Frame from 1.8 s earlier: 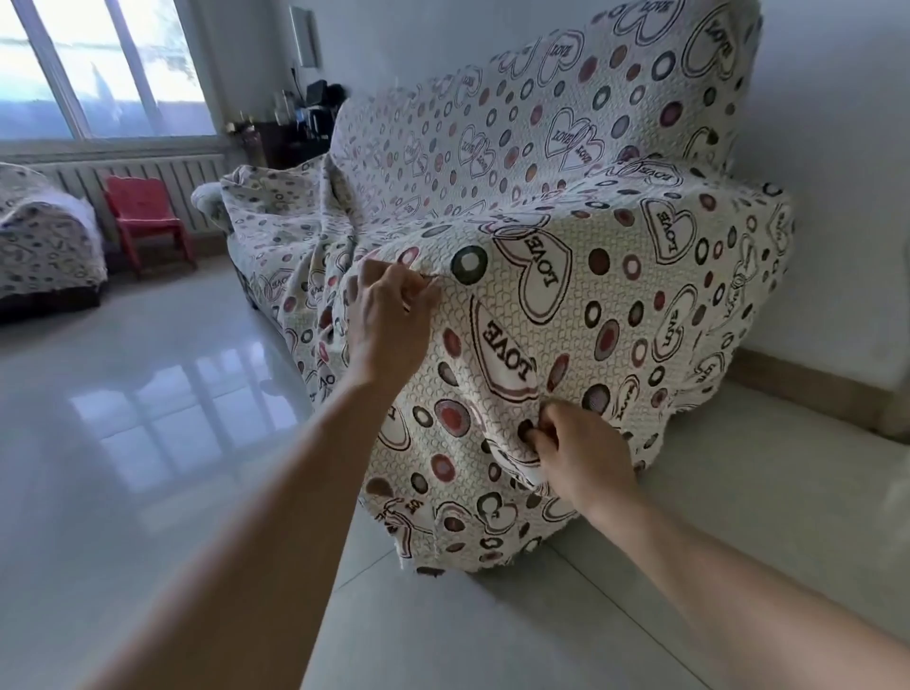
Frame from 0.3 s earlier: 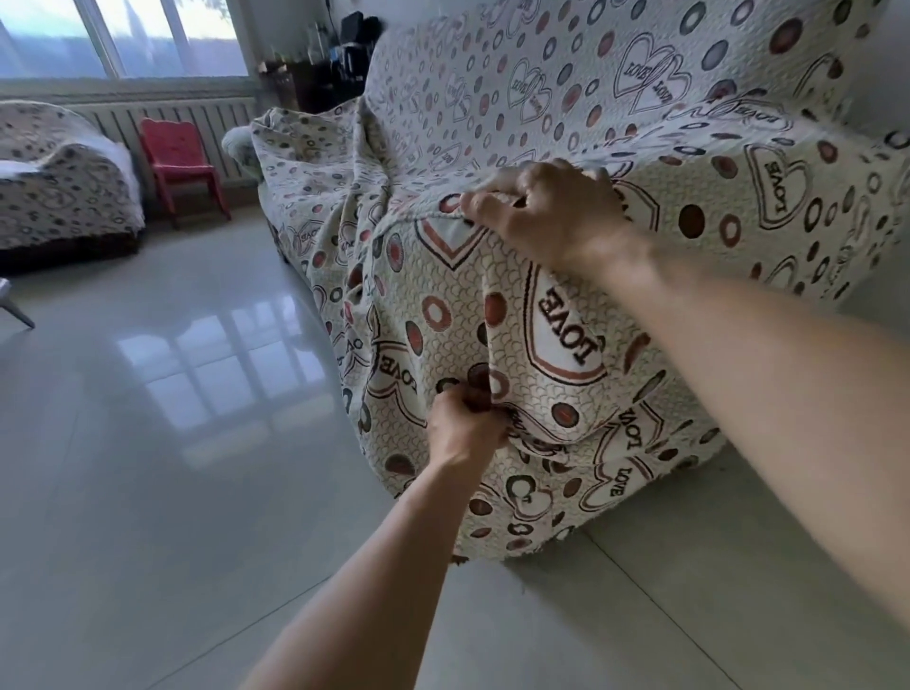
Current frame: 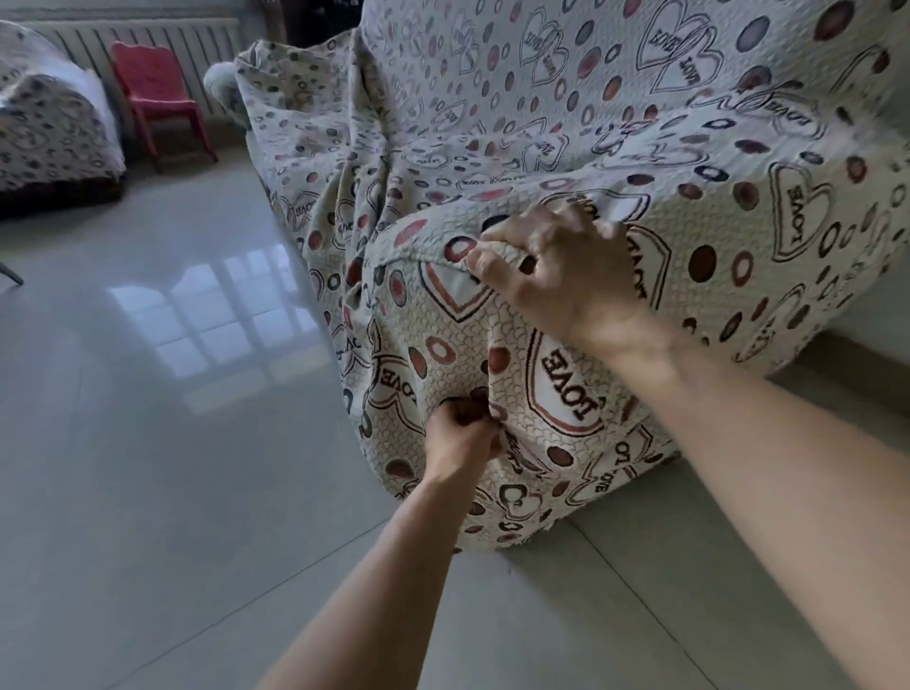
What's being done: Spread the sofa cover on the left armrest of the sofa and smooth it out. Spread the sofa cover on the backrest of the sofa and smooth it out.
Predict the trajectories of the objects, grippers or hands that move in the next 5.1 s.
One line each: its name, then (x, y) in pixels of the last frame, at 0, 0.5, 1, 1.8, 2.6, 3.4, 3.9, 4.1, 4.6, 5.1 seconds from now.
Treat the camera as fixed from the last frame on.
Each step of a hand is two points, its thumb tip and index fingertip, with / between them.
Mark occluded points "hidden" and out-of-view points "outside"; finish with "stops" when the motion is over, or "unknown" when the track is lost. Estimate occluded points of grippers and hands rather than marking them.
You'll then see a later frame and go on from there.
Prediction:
white quilted sofa cover with LOVE hearts and dots: (526, 171) (503, 35) (470, 33) (451, 127) (427, 146) (447, 178) (463, 163) (456, 153) (498, 130) (537, 141)
left hand: (496, 428)/(497, 420) (434, 235)/(432, 206) (456, 240)/(458, 242) (367, 254)/(375, 253) (374, 287)/(393, 279) (350, 282)/(352, 286) (405, 232)/(416, 248) (412, 224)/(434, 232) (489, 205)/(485, 192) (506, 216)/(539, 212)
right hand: (475, 249)/(485, 230) (477, 279)/(477, 227) (473, 240)/(474, 220) (397, 221)/(395, 231) (387, 178)/(380, 211) (397, 248)/(414, 251) (425, 225)/(454, 239) (485, 195)/(532, 200) (634, 161)/(666, 160) (629, 157)/(621, 160)

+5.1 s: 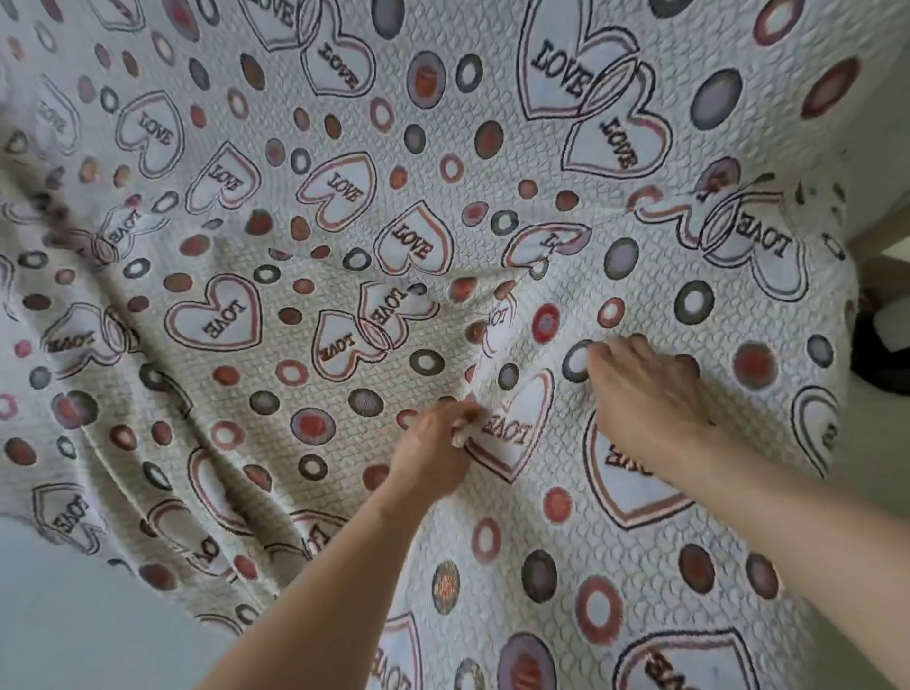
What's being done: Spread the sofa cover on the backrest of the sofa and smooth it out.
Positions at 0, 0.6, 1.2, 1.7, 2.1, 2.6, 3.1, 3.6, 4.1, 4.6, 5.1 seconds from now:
white quilted sofa cover with LOVE hearts and dots: (427, 299) (471, 230) outside outside outside outside outside outside outside outside (254, 185)
left hand: (452, 448)/(484, 409) (466, 258)/(492, 286) (434, 19)/(446, 44) outside outside outside outside outside outside outside outside
right hand: (619, 383)/(594, 361) (538, 365)/(527, 347) (552, 157)/(571, 79) outside outside outside outside outside outside outside outside

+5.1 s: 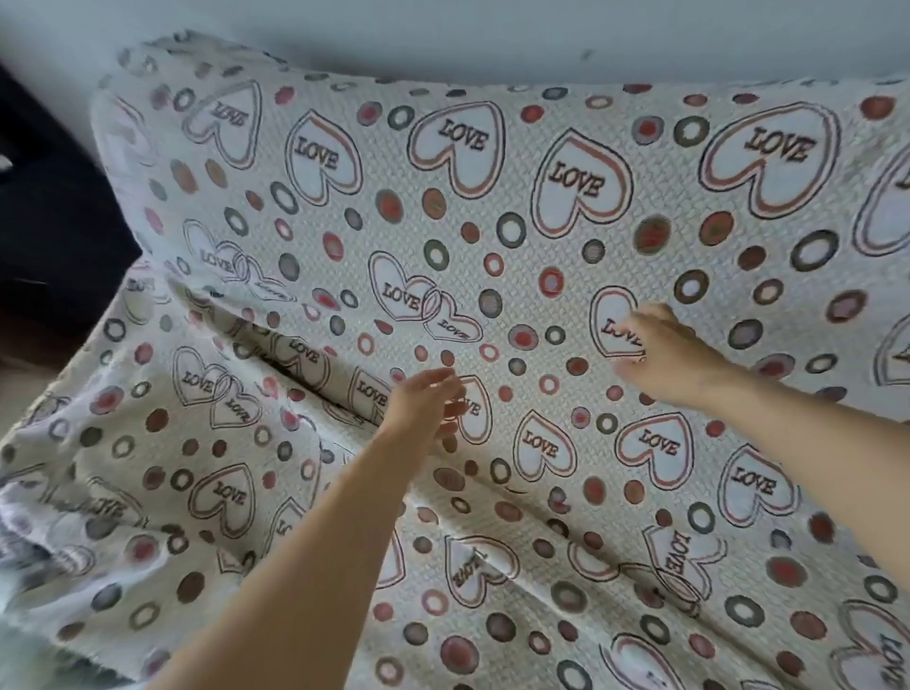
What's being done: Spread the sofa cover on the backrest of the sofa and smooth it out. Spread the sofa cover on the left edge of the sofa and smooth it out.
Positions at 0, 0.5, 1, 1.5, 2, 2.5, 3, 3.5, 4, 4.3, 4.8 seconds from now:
white quilted sofa cover with LOVE hearts and dots: (491, 391) (491, 391) (491, 391) (166, 437) (96, 387) (115, 324) (102, 375) outside outside outside (53, 496)
left hand: (455, 380)/(458, 373) (289, 464)/(295, 455) (99, 586)/(90, 582) (18, 595)/(14, 594) outside/(3, 523) outside/(64, 524) outside/(13, 558) outside outside outside outside
right hand: (614, 358)/(616, 325) (450, 441)/(453, 430) (223, 534)/(229, 530) (5, 640)/(30, 602) (15, 541)/(22, 573) (29, 425)/(30, 460) (29, 470)/(58, 458) outside outside outside outside

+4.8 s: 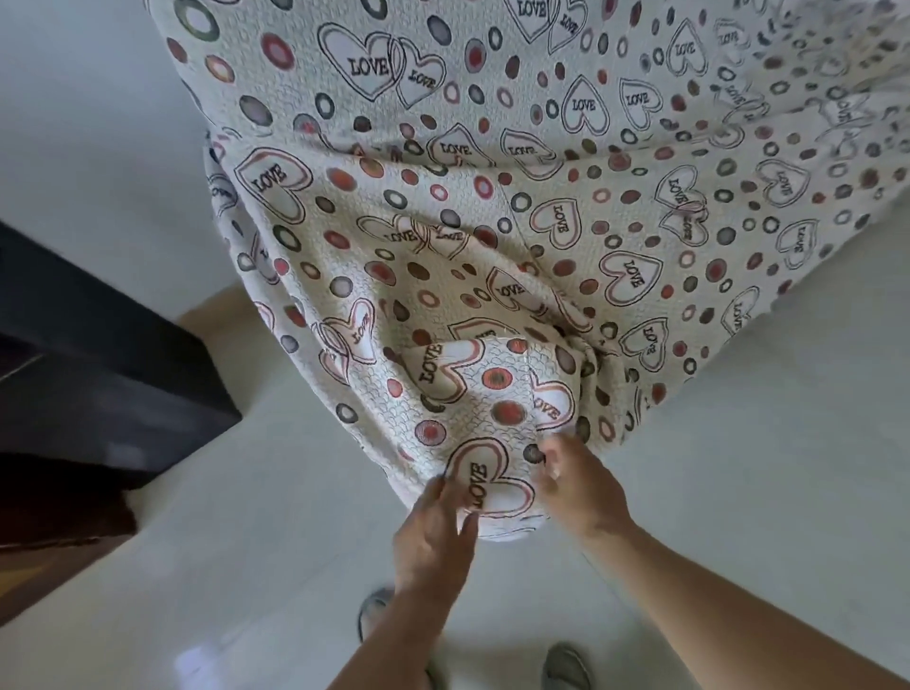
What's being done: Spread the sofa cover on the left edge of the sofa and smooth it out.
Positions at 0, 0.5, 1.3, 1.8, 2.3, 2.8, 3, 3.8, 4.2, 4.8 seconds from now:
white quilted sofa cover with LOVE hearts and dots: (540, 213) (478, 180) (580, 162) (580, 162) outside outside outside outside outside outside
left hand: (477, 517)/(473, 488) (404, 521)/(419, 516) (85, 127)/(108, 133) outside outside outside outside outside outside outside
right hand: (540, 470)/(536, 453) (468, 522)/(461, 526) (194, 93)/(222, 132) outside outside outside outside outside outside outside

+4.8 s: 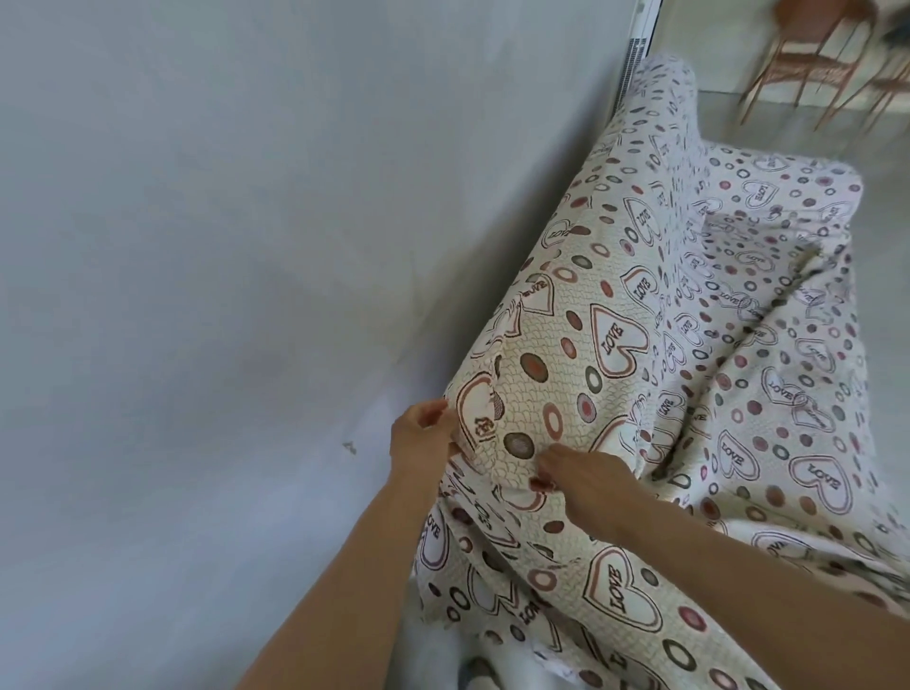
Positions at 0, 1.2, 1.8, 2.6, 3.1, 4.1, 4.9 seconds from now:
white quilted sofa cover with LOVE hearts and dots: (675, 405) (650, 361) (670, 383) (648, 393) (646, 392) (670, 409) (650, 436)
left hand: (449, 417)/(446, 411) (439, 425)/(455, 454) (454, 468)/(459, 466) (450, 484)/(456, 467) (446, 482)/(469, 475) (502, 508)/(492, 489) (544, 533)/(536, 508)
right hand: (577, 485)/(544, 466) (551, 501)/(532, 459) (552, 486)/(537, 471) (543, 501)/(539, 477) (568, 508)/(542, 487) (578, 511)/(571, 490) (580, 515)/(578, 504)

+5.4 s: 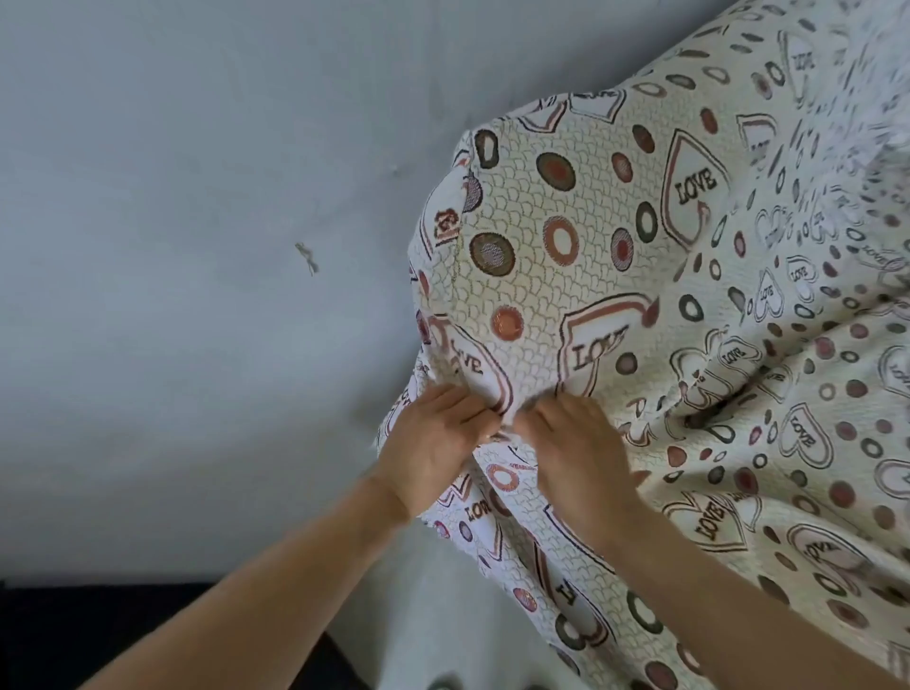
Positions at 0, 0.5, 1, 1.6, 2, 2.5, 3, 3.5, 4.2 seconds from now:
white quilted sofa cover with LOVE hearts and dots: (682, 349) (668, 351) (599, 339) (558, 332) (529, 327) (563, 329) (649, 362) (648, 380) (642, 405)
left hand: (485, 426)/(490, 425) (482, 430)/(491, 422) (425, 396)/(435, 385) (424, 328)/(427, 333) (431, 341)/(429, 337) (424, 349)/(420, 347) (499, 444)/(505, 444) (500, 462)/(500, 491) (509, 476)/(506, 491)
right hand: (554, 430)/(532, 420) (568, 441)/(568, 427) (535, 438)/(545, 432) (430, 425)/(437, 362) (436, 424)/(443, 360) (435, 425)/(423, 365) (555, 499)/(553, 470) (554, 516)/(537, 507) (539, 550)/(523, 499)

